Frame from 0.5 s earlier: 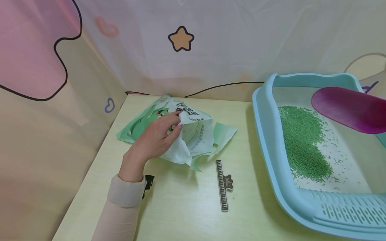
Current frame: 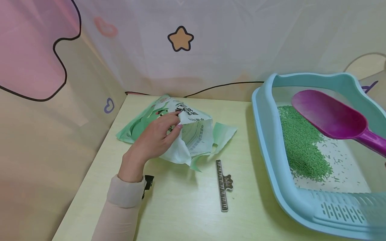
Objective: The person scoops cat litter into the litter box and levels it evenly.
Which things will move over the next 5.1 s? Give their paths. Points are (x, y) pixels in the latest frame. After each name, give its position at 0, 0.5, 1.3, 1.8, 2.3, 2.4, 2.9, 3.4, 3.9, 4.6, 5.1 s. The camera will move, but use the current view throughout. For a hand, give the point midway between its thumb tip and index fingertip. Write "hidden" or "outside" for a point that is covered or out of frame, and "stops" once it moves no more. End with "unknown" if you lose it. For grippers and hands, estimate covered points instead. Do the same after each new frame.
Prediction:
purple plastic scoop: hidden hidden (254, 162) (248, 168) (252, 171) (251, 170) (249, 168) (245, 168) (245, 168) (252, 166) (252, 166)
left hand: (180, 128) (181, 129) (182, 129) (182, 129) (182, 130) (182, 130) (182, 129) (184, 129) (183, 129) (187, 135) (198, 146)

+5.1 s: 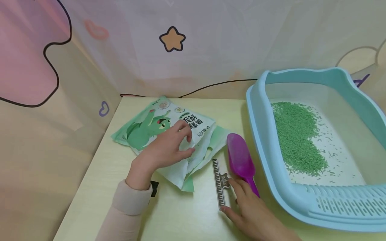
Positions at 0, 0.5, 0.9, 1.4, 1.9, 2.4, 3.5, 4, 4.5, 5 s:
long bag sealing clip: (220, 183) (220, 183) (220, 183) (219, 184) (216, 190) (217, 199) (209, 189) (199, 190) (192, 178) (193, 164)
left hand: (193, 145) (200, 155) (200, 161) (190, 172) (187, 174) (187, 169) (184, 167) (184, 167) (183, 170) (182, 173)
right hand: (224, 186) (223, 181) (223, 178) (224, 178) (222, 179) (218, 185) (217, 175) (210, 177) (204, 167) (205, 158)

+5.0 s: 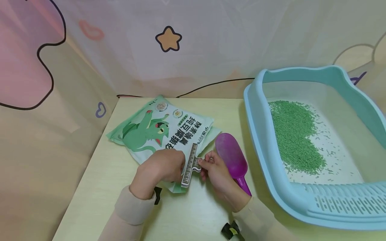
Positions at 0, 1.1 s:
long bag sealing clip: (191, 165) (197, 148)
left hand: (180, 173) (186, 158)

